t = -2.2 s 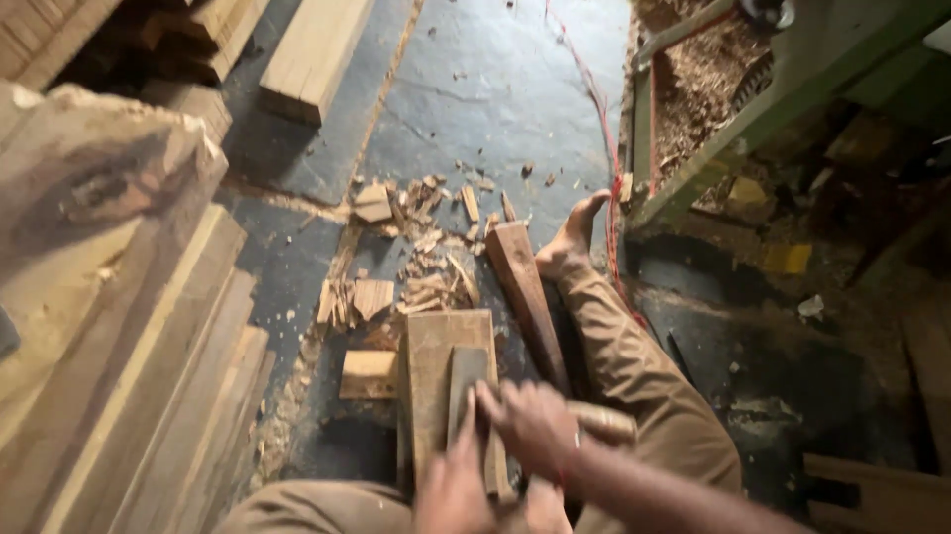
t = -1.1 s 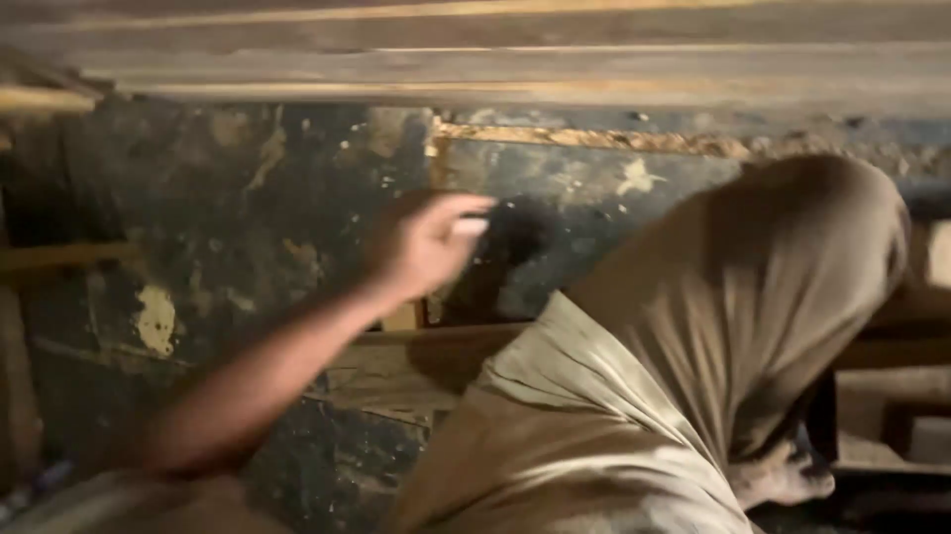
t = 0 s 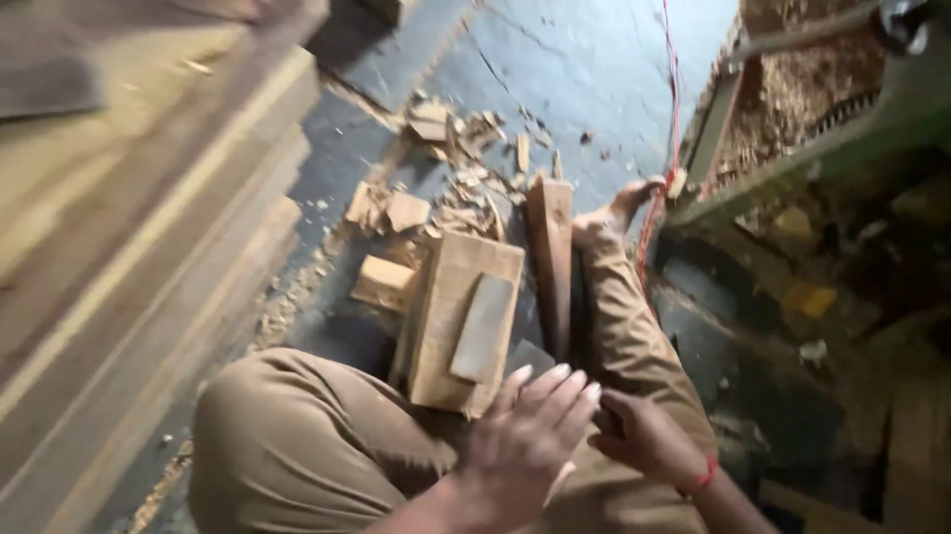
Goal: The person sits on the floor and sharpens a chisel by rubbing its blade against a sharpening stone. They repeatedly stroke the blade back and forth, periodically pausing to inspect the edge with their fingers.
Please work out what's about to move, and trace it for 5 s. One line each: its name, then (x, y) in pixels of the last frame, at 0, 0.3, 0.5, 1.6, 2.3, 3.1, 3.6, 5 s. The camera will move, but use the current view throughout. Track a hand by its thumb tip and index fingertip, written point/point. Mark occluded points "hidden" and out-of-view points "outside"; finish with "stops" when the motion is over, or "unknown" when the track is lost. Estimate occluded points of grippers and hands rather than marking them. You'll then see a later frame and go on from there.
wide-bladed chisel with wooden handle: (582, 400) (568, 340) (563, 339) (585, 356) (588, 341) (587, 311) (579, 327) (580, 353)
left hand: (571, 442)/(592, 367) (579, 351)/(605, 309) (574, 355)/(592, 309) (590, 368)/(575, 345) (609, 363)/(592, 335) (611, 336)/(587, 312) (605, 340)/(579, 320) (603, 354)/(591, 333)
right hand: (594, 421)/(595, 393) (590, 383)/(598, 366) (581, 373)/(582, 347) (604, 369)/(607, 351) (612, 363)/(613, 331) (603, 343)/(607, 305) (596, 349)/(598, 314) (603, 372)/(602, 329)

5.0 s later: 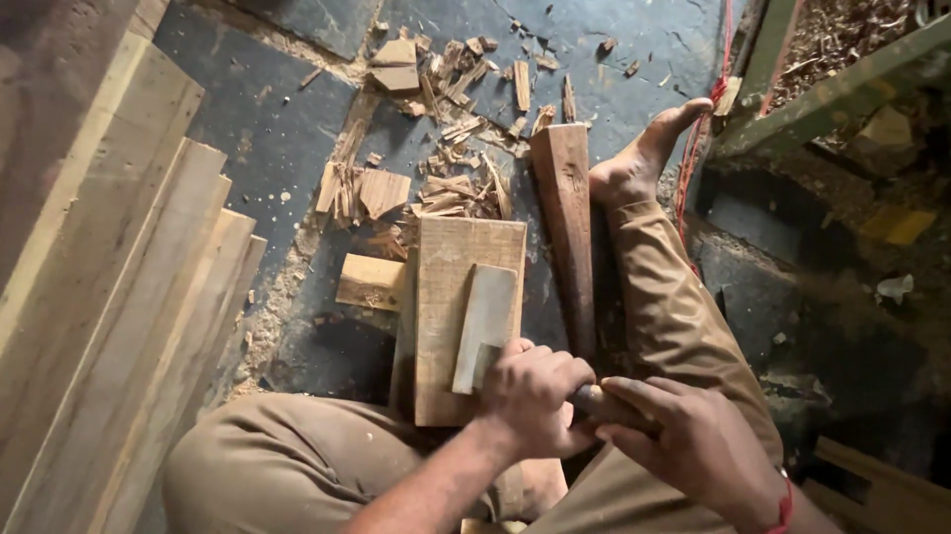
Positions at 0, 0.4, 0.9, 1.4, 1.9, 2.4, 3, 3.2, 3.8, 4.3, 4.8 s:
wide-bladed chisel with wooden handle: (576, 395) (579, 391) (580, 394) (600, 416) outside outside outside outside outside outside outside
left hand: (606, 392)/(591, 365) (611, 387)/(583, 365) (601, 386)/(589, 363) (471, 427)/(445, 354) outside outside outside outside outside outside outside
right hand: (604, 423)/(602, 366) (596, 418)/(597, 362) (593, 420)/(598, 365) (652, 472)/(658, 416) outside/(633, 533) outside outside outside/(607, 529) outside/(603, 529) outside outside

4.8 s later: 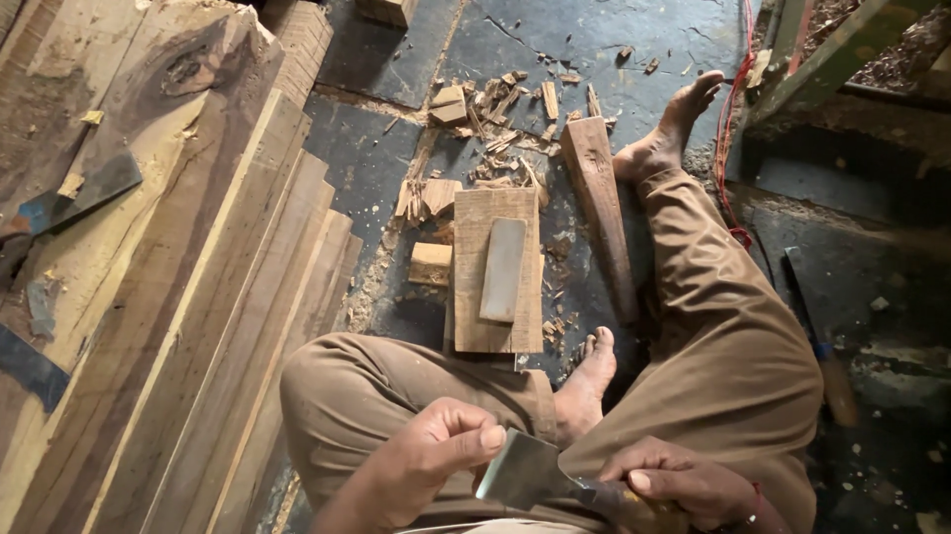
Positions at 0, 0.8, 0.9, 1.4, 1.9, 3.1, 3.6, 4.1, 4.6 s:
wide-bladed chisel with wooden handle: (582, 491) (592, 416) (589, 383) (573, 277) (574, 277) (570, 248) (572, 249) (570, 247) (572, 266)
left hand: (502, 435)/(475, 472) (511, 394)/(517, 423) (502, 381)/(513, 398) (511, 351)/(495, 286) (523, 366)/(499, 289) (521, 331)/(496, 262) (523, 325)/(499, 254) (526, 329)/(496, 261) (519, 341)/(496, 267)
right hand: (640, 477)/(610, 492) (596, 449)/(572, 391) (590, 406)/(564, 354) (552, 290)/(529, 259) (548, 296)/(514, 268) (547, 271)/(516, 240) (550, 265)/(516, 229) (546, 263)/(511, 235) (546, 275)/(509, 246)

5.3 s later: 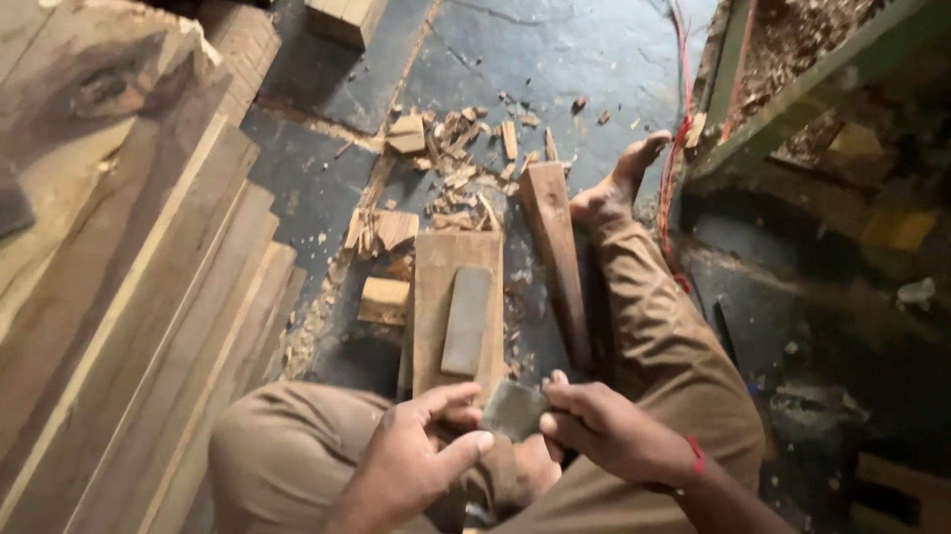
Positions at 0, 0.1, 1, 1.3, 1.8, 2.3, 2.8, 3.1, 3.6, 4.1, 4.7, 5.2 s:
wide-bladed chisel with wooden handle: (572, 430) (571, 467) outside outside outside outside outside outside (557, 324) (565, 328) (561, 323) (560, 349)
left hand: (484, 441)/(478, 388) (495, 483)/(500, 444) (483, 530)/outside outside outside outside (497, 514)/outside (484, 514)/outside (498, 411)/(476, 357) (518, 384)/(486, 324) (517, 384)/(470, 309) (523, 398)/(472, 316)
right hand: (542, 423)/(551, 430) (539, 465)/(548, 467) outside outside outside outside outside (544, 513)/outside (521, 340)/(489, 309) (523, 336)/(491, 302) (521, 338)/(492, 301) (510, 346)/(481, 312)

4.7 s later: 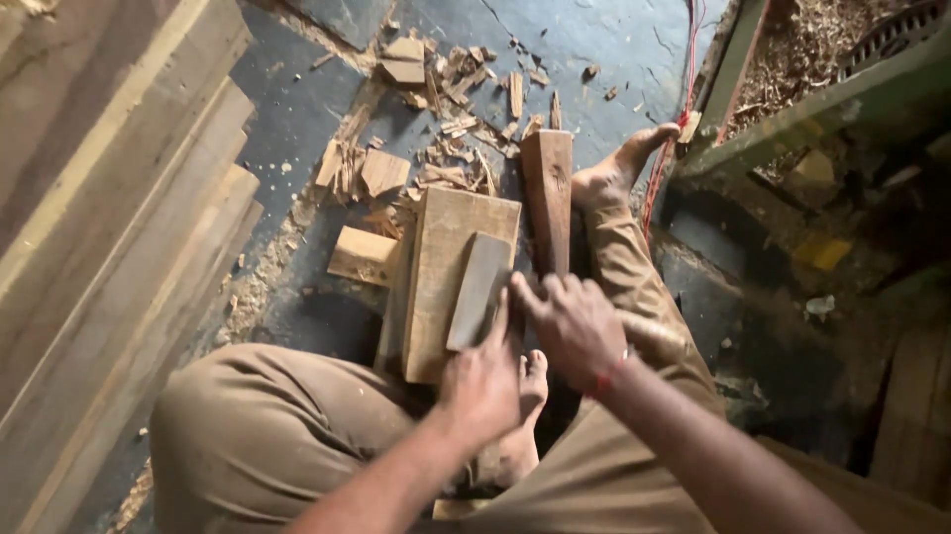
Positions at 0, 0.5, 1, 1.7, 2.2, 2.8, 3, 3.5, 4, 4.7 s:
wide-bladed chisel with wooden handle: (597, 319) (594, 348) (595, 352) (602, 302) (596, 329) (596, 335) (600, 295) (595, 314) (593, 343) (595, 298)
left hand: (538, 377)/(493, 285) (543, 394)/(493, 294) (541, 410)/(511, 305) (546, 380)/(494, 274) (538, 370)/(484, 282) (540, 391)/(500, 286) (540, 368)/(498, 269) (543, 375)/(490, 273) (547, 391)/(487, 288) (542, 377)/(487, 279)
right hand: (545, 327)/(517, 279) (536, 335)/(507, 291) (545, 335)/(511, 289) (545, 310)/(513, 263) (538, 325)/(510, 279) (547, 331)/(514, 279) (543, 297)/(521, 251) (543, 318)/(517, 271) (537, 341)/(507, 293) (543, 309)/(521, 264)

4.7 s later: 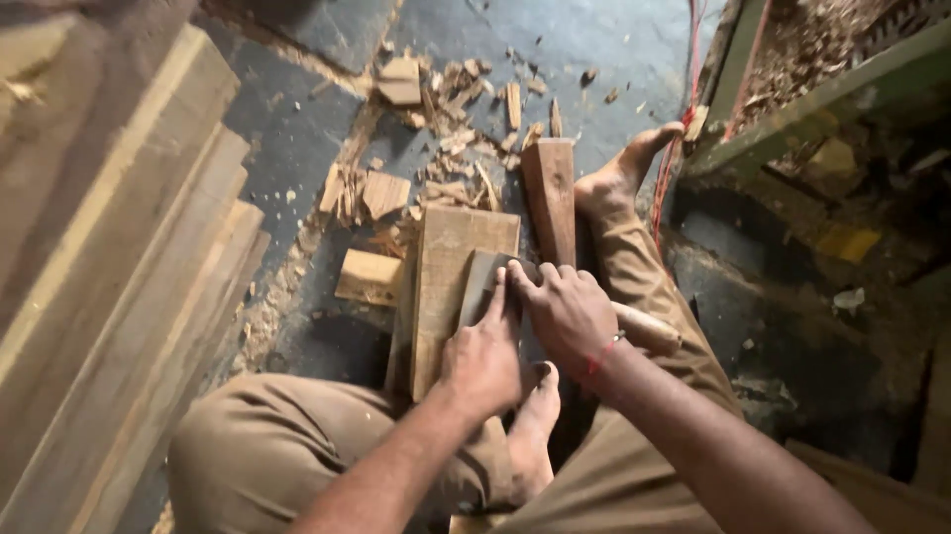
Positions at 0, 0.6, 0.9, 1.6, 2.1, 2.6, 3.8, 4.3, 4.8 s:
wide-bladed chisel with wooden handle: (591, 307) (593, 344) (589, 307) (617, 349) outside outside outside (595, 513) (572, 461)
left hand: (542, 388)/(483, 292) (542, 402)/(495, 294) (540, 381)/(491, 273) (501, 347)/(469, 300) outside outside outside (520, 467)/(521, 496) (502, 440)/(497, 428)
right hand: (540, 320)/(516, 276) (537, 339)/(511, 292) (534, 311)/(514, 269) (574, 351)/(564, 291) outside/(607, 523) outside outside (565, 510)/(543, 511) (540, 457)/(516, 435)

